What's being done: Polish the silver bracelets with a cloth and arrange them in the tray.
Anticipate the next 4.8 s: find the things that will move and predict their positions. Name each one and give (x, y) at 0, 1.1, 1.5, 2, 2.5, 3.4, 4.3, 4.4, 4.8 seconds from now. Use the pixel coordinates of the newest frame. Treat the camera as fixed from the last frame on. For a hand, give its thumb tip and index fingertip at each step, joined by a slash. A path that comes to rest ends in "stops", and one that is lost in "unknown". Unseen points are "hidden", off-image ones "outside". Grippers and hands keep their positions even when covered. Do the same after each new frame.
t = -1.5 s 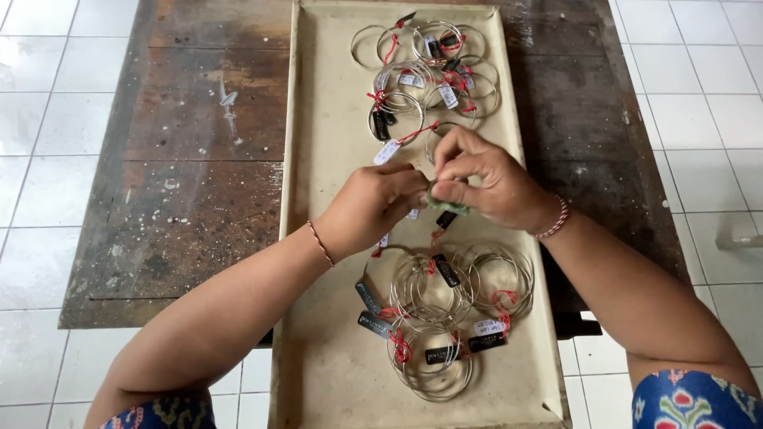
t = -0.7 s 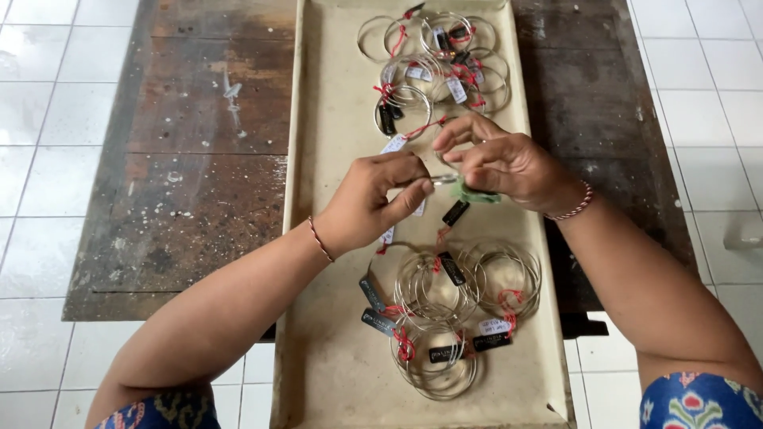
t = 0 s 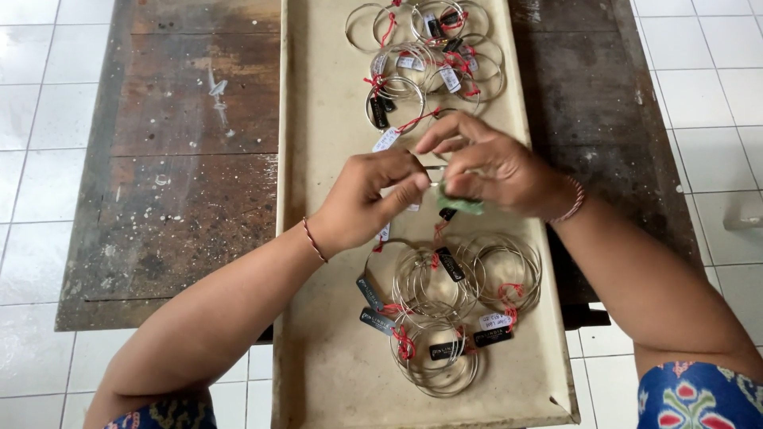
small green polishing cloth: (460, 201) (463, 190) (454, 195) (447, 200) (447, 203) (463, 213) (474, 180) (466, 173) (464, 188)
silver bracelet with red string and tags: (433, 174) (432, 174) (426, 174) (426, 177) (426, 173) (433, 178) (435, 164) (426, 157) (435, 174)
left hand: (428, 180)/(422, 200) (414, 171)/(401, 193) (419, 167)/(425, 187) (426, 185)/(423, 199) (425, 191)/(423, 199) (415, 175)/(419, 185) (421, 168)/(427, 182) (413, 159)/(422, 175) (422, 178)/(425, 188)
right hand: (441, 188)/(452, 197) (468, 174)/(456, 188) (448, 180)/(449, 187) (433, 188)/(443, 196) (431, 193)/(442, 199) (452, 196)/(460, 204) (460, 141)/(459, 174) (460, 139)/(456, 175) (447, 162)/(450, 176)

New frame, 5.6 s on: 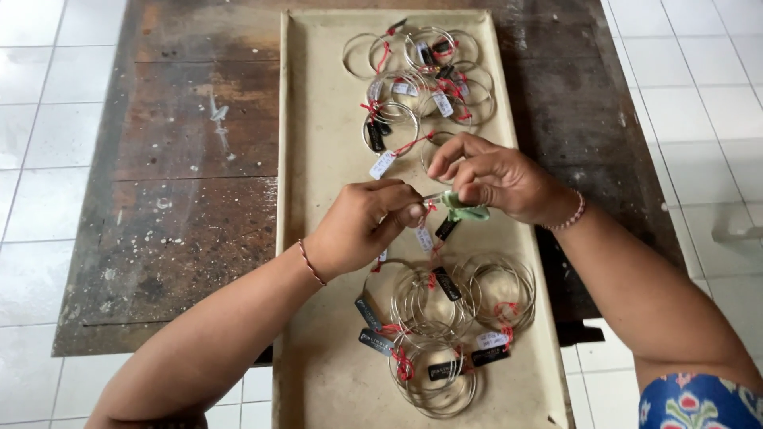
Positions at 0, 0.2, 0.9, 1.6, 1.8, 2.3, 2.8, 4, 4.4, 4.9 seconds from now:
small green polishing cloth: (465, 209) (443, 213) (457, 206) (438, 224) (462, 201) (462, 203) (456, 209) (473, 193) (435, 207) (444, 214)
silver bracelet with red string and tags: (433, 198) (423, 195) (429, 199) (422, 198) (429, 190) (432, 191) (427, 197) (439, 182) (427, 188) (425, 190)
left hand: (419, 204)/(419, 217) (421, 227)/(421, 227) (421, 210)/(421, 210) (421, 226)/(418, 221) (413, 202)/(416, 204) (389, 202)/(409, 211) (436, 206)/(435, 196) (425, 192)/(429, 189) (415, 194)/(425, 188) (416, 191)/(425, 187)
right hand: (457, 194)/(458, 203) (438, 202)/(445, 210) (448, 198)/(452, 204) (425, 214)/(434, 219) (452, 189)/(453, 195) (461, 191)/(451, 191) (457, 203)/(447, 197) (474, 179)/(465, 180) (433, 197)/(437, 195) (444, 201)/(440, 205)

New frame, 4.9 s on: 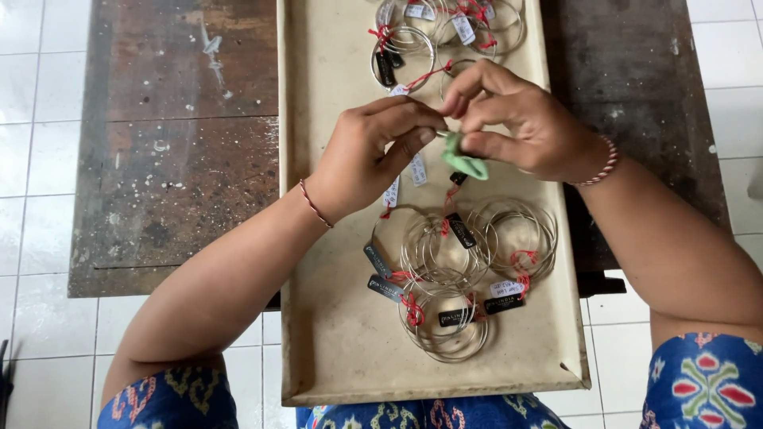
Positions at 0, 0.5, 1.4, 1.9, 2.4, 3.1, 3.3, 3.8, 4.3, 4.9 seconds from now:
small green polishing cloth: (464, 160) (464, 163) (466, 151) (488, 141) (484, 146) (481, 145) (477, 146) (464, 149) (461, 160) (467, 155)
silver bracelet with red string and tags: (442, 131) (440, 147) (442, 139) (452, 126) (453, 130) (445, 130) (448, 128) (440, 132) (441, 134) (433, 137)
left hand: (432, 132)/(443, 128) (440, 151)/(446, 149) (434, 146)/(438, 150) (426, 131)/(436, 137) (413, 135)/(441, 140) (423, 137)/(435, 142) (434, 137)/(428, 156) (435, 146)/(431, 170) (436, 145)/(433, 155) (438, 143)/(443, 125)
right hand: (465, 144)/(460, 149) (454, 152)/(462, 157) (460, 136)/(464, 144) (483, 120)/(479, 131) (478, 132)/(472, 139) (476, 130)/(469, 137) (473, 129)/(465, 140) (458, 140)/(458, 149) (453, 151)/(454, 159) (462, 141)/(465, 149)

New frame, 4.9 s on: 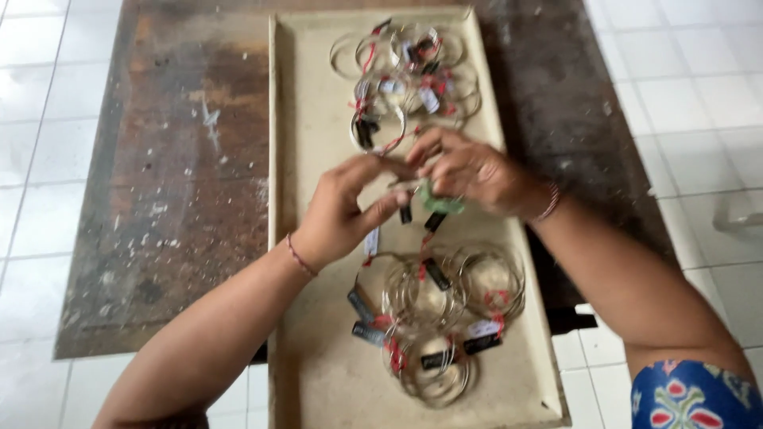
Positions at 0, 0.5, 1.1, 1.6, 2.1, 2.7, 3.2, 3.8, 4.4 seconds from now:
small green polishing cloth: (438, 200) (450, 190) (452, 198) (430, 206) (435, 202) (427, 214) (440, 202) (437, 206) (441, 198)
silver bracelet with red string and tags: (407, 186) (416, 181) (423, 184) (415, 188) (414, 183) (416, 186) (414, 185) (415, 176) (408, 180)
left hand: (410, 191)/(414, 175) (400, 185)/(409, 178) (407, 189)/(416, 190) (400, 199)/(407, 198) (402, 191)/(405, 195) (410, 196)/(410, 200) (398, 180)/(398, 189) (413, 193)/(405, 198) (398, 174)/(399, 193)
right hand: (432, 188)/(435, 195) (442, 172)/(444, 185) (440, 184)/(444, 196) (425, 197)/(429, 200) (429, 194)/(433, 200) (419, 205)/(424, 208) (432, 187)/(431, 193) (426, 197)/(429, 203) (441, 181)/(431, 186)

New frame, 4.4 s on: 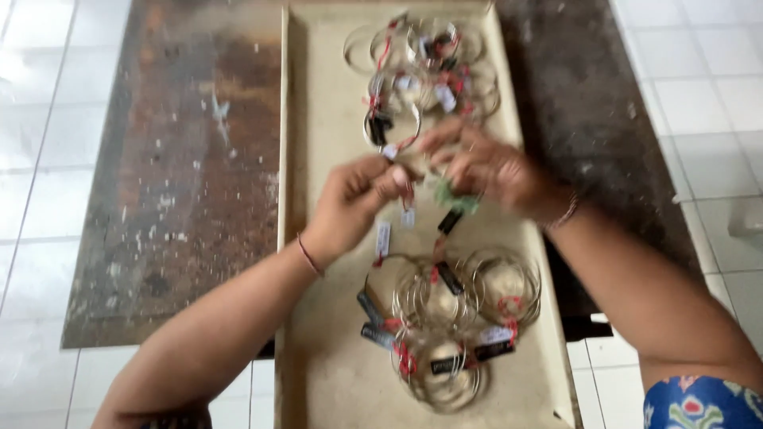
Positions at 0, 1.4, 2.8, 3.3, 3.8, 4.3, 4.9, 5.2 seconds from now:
small green polishing cloth: (454, 198) (441, 193) (463, 185) (459, 189) (453, 201) (443, 201) (443, 202) (432, 211)
left hand: (412, 173)/(411, 192) (416, 182)/(421, 156) (408, 176)/(411, 204) (406, 178)/(419, 184) (407, 177)/(411, 196) (418, 189)/(414, 198) (414, 183)/(412, 197) (424, 199)/(417, 213)
right hand: (455, 181)/(444, 186) (442, 182)/(447, 189) (462, 170)/(454, 184) (453, 176)/(449, 186) (446, 188)/(446, 199) (435, 189)/(442, 199) (453, 197)/(442, 201) (424, 203)/(431, 208)

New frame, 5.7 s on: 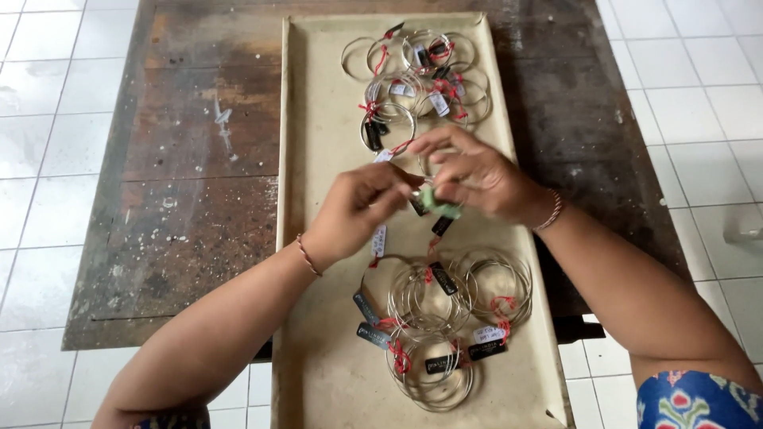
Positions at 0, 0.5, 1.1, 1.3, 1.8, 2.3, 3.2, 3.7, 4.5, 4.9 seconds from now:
small green polishing cloth: (438, 203) (453, 199) (436, 216) (450, 205) (454, 201) (446, 199) (446, 204) (437, 213) (434, 211) (455, 192)
left hand: (410, 189)/(404, 206) (407, 184)/(403, 206) (422, 205)/(415, 208) (406, 188)/(404, 201) (409, 177)/(402, 205) (405, 178)/(407, 202) (421, 195)/(421, 211) (424, 200)/(421, 212) (420, 197)/(421, 196) (411, 188)/(414, 194)
right hand: (430, 193)/(435, 201) (445, 187)/(446, 194) (430, 207)/(433, 208) (441, 194)/(440, 199) (449, 191)/(446, 197) (442, 191)/(444, 201) (442, 194)/(441, 203) (432, 203)/(439, 212) (432, 199)/(440, 209) (452, 179)/(451, 185)

